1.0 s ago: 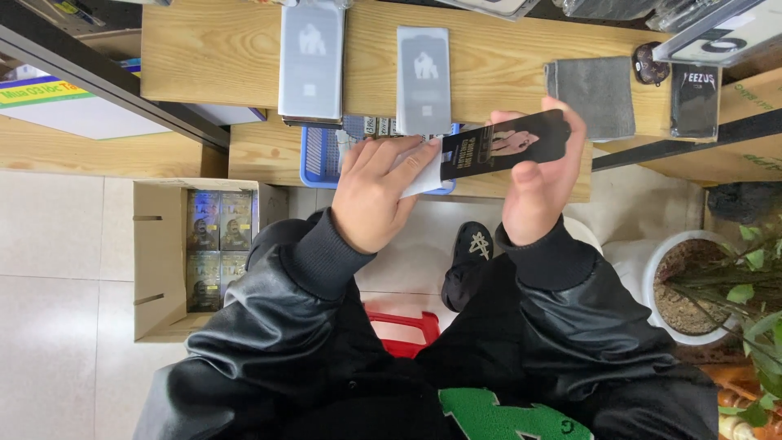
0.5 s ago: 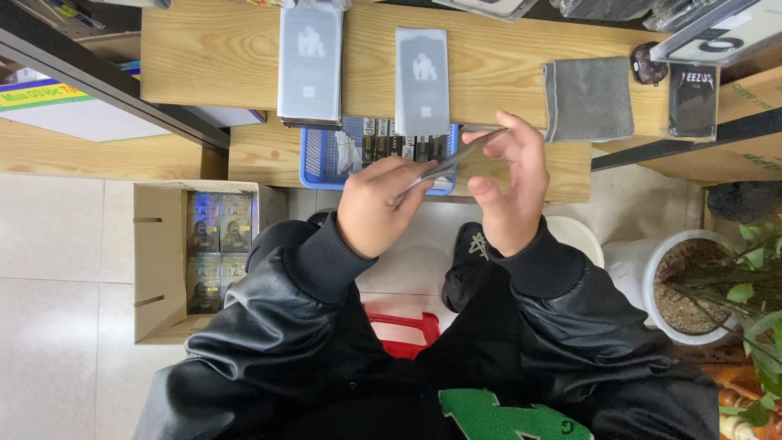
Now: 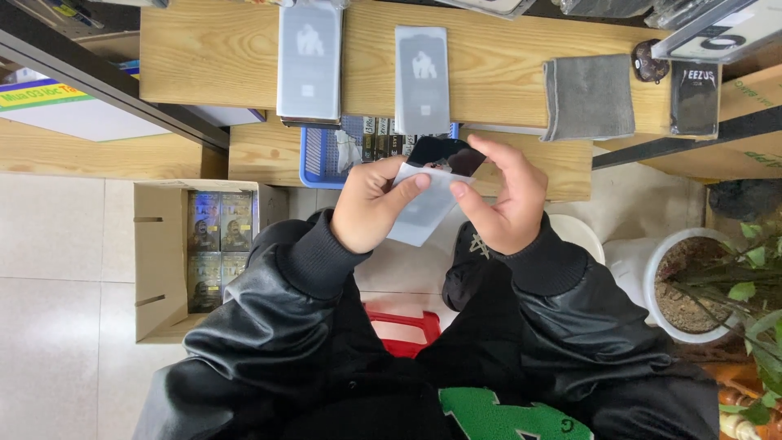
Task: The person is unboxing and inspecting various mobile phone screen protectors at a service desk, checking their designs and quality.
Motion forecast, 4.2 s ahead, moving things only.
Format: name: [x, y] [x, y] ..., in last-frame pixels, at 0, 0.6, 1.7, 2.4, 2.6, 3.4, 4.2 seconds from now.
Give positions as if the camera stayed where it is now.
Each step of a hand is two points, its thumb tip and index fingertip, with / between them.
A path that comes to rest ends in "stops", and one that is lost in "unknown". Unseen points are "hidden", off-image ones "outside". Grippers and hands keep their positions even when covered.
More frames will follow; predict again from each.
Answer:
translucent white protector sleeve: [422, 205] [421, 208] [420, 209] [400, 167] [420, 179] [436, 213] [380, 174]
left hand: [422, 176]/[431, 173] [427, 171]/[433, 172] [434, 175]/[430, 169] [365, 131]/[378, 145] [407, 153]/[405, 171] [438, 191]/[419, 210] [336, 108]/[353, 140]
right hand: [459, 179]/[475, 136] [434, 190]/[440, 157] [437, 186]/[450, 141] [401, 219]/[401, 249] [409, 201]/[402, 227] [454, 166]/[457, 182] [405, 221]/[407, 240]

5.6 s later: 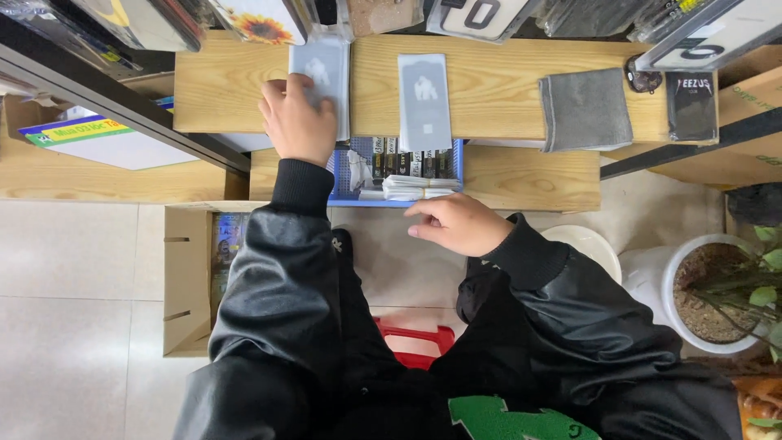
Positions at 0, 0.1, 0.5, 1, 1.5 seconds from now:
left hand: [320, 105]/[309, 88] [328, 102]/[311, 86] [355, 112]/[313, 85] [400, 122]/[382, 87] [422, 162]/[406, 121]
right hand: [412, 231]/[406, 218] [413, 225]/[406, 212] [446, 119]/[459, 110] [414, 139]/[450, 100] [427, 135]/[461, 111]

